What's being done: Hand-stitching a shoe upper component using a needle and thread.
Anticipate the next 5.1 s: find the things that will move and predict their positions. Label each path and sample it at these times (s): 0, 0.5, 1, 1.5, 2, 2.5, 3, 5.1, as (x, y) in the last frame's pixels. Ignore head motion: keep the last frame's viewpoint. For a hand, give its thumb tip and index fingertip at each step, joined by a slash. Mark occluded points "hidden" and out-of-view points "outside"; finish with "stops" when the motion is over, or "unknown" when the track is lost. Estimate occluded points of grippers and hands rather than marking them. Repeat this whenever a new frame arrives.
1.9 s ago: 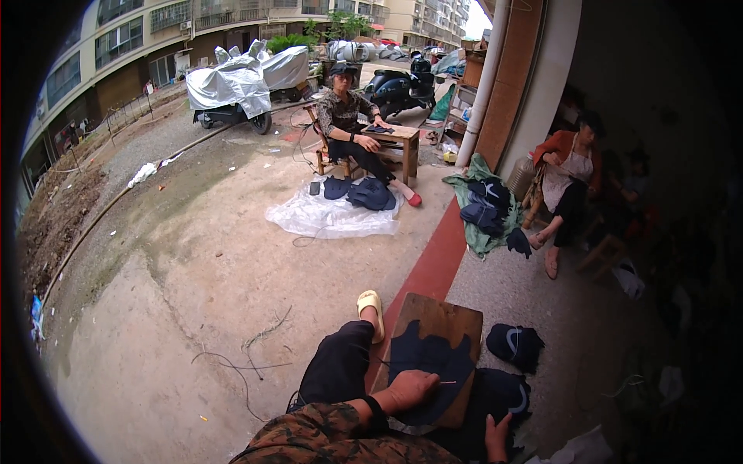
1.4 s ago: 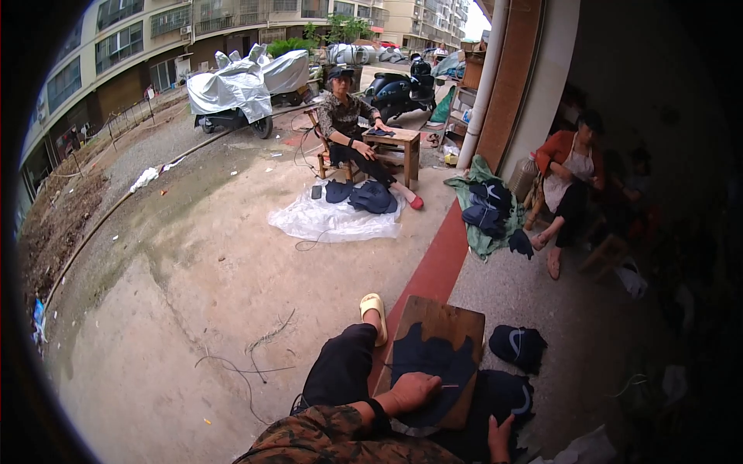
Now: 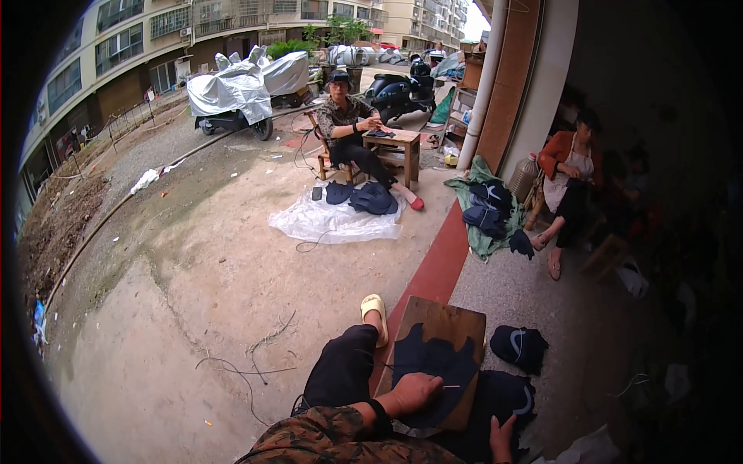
pink needle: (450, 386) (450, 386) (451, 386) (450, 386) (450, 386) (450, 386) (451, 386) (428, 371)
left hand: (439, 389)/(435, 386) (440, 388)/(436, 385) (439, 388)/(436, 386) (439, 388)/(436, 385) (438, 389)/(436, 386) (439, 389)/(436, 386) (438, 389)/(435, 386) (421, 372)/(415, 371)

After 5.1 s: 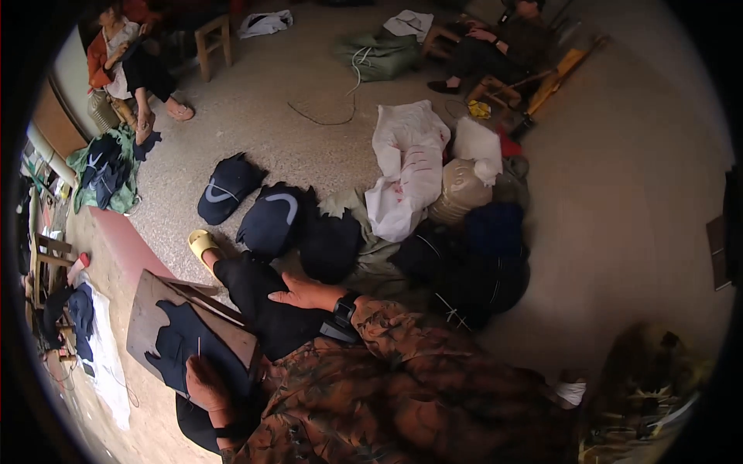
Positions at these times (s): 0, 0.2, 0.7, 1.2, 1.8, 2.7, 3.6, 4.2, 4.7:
navy shoe upper with black thread: (192, 348) (189, 350) (182, 357) (168, 354) (169, 348) (183, 327) hidden hidden (151, 349)
pink needle: (199, 347) (196, 350) (183, 356) (166, 352) (165, 348) hidden hidden hidden hidden
blue cloth bag: (496, 230) (496, 230) (496, 222) (493, 218) (423, 135) (401, 174) stops
left hand: (199, 358)/(199, 360) (198, 360)/(194, 359) (188, 363)/(185, 363) (175, 362)/(172, 362) (178, 351)/(176, 351) (258, 218)/(255, 219) (276, 202)/(274, 203) (217, 257)/(216, 257) (158, 350)/(159, 349)
right hand: (271, 297)/(285, 278) (325, 277)/(337, 259) (491, 228)/(517, 230) (468, 204)/(472, 211) (440, 148)/(446, 155) (466, 241)/(473, 226) (482, 260)/(482, 256) (483, 260)/(486, 253) (498, 254)/(505, 245)

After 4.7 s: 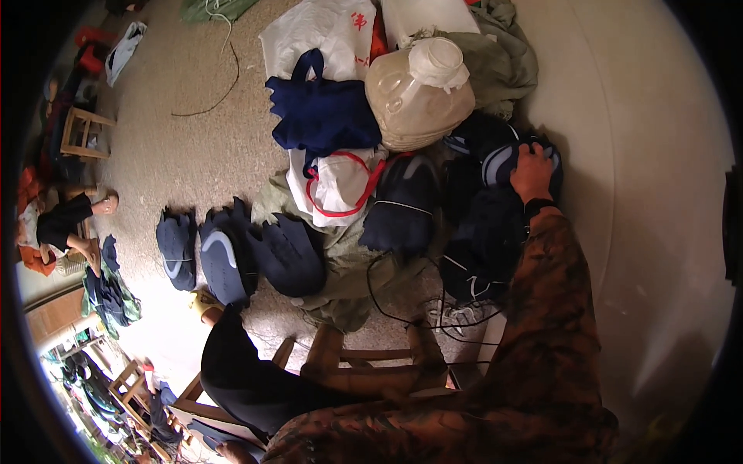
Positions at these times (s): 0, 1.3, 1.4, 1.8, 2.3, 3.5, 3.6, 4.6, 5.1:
small wooden stool: (211, 420) (211, 420) (211, 420) (211, 420) (211, 420) (232, 415) (232, 415) (201, 409) (182, 393)
navy shoe upper with black thread: (218, 437) (226, 445) (225, 445) (224, 444) hidden (239, 413) (239, 413) (201, 425) (190, 427)
left hand: (222, 438)/(222, 435) (225, 449)/(225, 446) (224, 449)/(225, 446) (225, 449)/(226, 449) (224, 448)/(220, 447) (252, 460)/(251, 456) (251, 458)/(251, 453) (204, 430)/(207, 419) outside/(234, 463)
right hand: (516, 169)/(523, 152) (488, 167)/(485, 150) (490, 169)/(488, 151) (499, 171)/(499, 151) (489, 168)/(486, 156) (229, 397)/(226, 377) (229, 396)/(225, 377) (205, 405)/(208, 385) (205, 383)/(202, 373)

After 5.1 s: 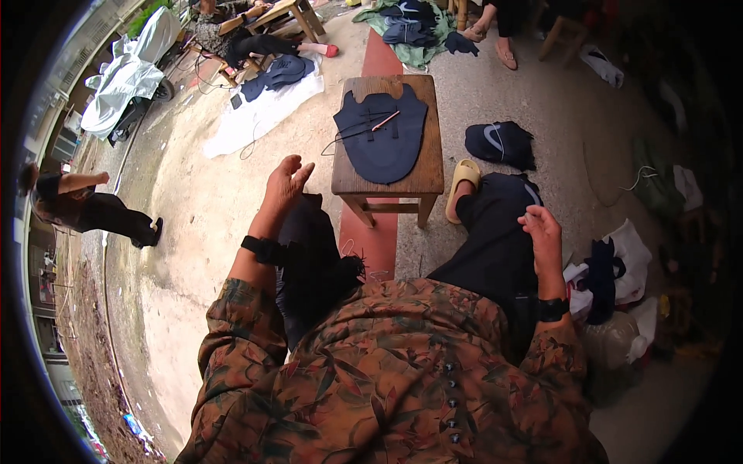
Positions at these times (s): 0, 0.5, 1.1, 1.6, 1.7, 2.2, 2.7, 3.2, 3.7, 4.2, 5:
left hand: (308, 164)/(296, 157) (336, 207)/(340, 193) (406, 186)/(405, 168) (400, 151)/(400, 165) (408, 156)/(412, 171) (407, 183)/(426, 172) (406, 179)/(416, 169) (464, 161)/(482, 149) (569, 261)/(582, 258) (528, 219)/(539, 216) (538, 214)/(537, 209)
right hand: (526, 214)/(526, 209) (506, 325)/(506, 323) (472, 385)/(470, 382) (468, 390)/(468, 378) (469, 395)/(469, 382) (491, 411)/(500, 403) (500, 383)/(499, 381) (510, 339)/(516, 332) (591, 356)/(583, 358) (634, 331)/(635, 342) (637, 342)/(636, 344)

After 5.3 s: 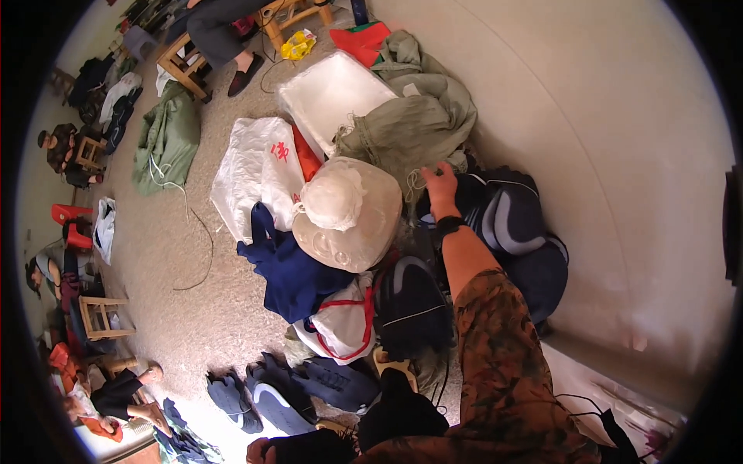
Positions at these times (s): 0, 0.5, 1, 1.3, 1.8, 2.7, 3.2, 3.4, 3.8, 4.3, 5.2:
olive green woven sack: (416, 119) (416, 119) (416, 119) (416, 119) (416, 119) (416, 119) (416, 119) (416, 119) (416, 119) (416, 119) (325, 86)
short piece of pale string: (414, 186) (414, 186) hidden hidden hidden (418, 233) (355, 328) (317, 380) (261, 451) hidden hidden
right hand: (422, 169)/(434, 165) (413, 180)/(424, 168) (414, 193)/(414, 188) (415, 196)/(416, 187) (410, 200)/(406, 188) (414, 240)/(420, 241) (279, 457)/(273, 454) (276, 453)/(271, 448) (286, 440)/(290, 435) (418, 176)/(421, 173) (265, 141)/(259, 120)

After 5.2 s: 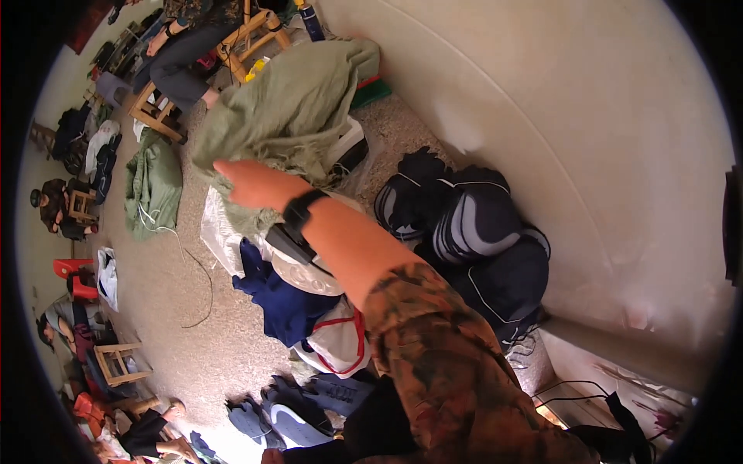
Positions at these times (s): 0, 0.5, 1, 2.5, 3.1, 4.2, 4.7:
thick bundle of gray-striped shoe uppers: (478, 216) (478, 216) (478, 216) (456, 210) (453, 204) (413, 129) (395, 142)
small bundle of gray-striped shoe uppers: (412, 193) (412, 193) (413, 194) (404, 160) (404, 160) hidden hidden
olive green woven sack: (284, 118) (295, 135) stops
right hand: (233, 189)/(224, 170) (411, 255)/(420, 250) (401, 234)/(406, 229) (471, 216)/(481, 229) (474, 227)/(482, 222) (447, 158)/(443, 153) (457, 222)/(468, 226)

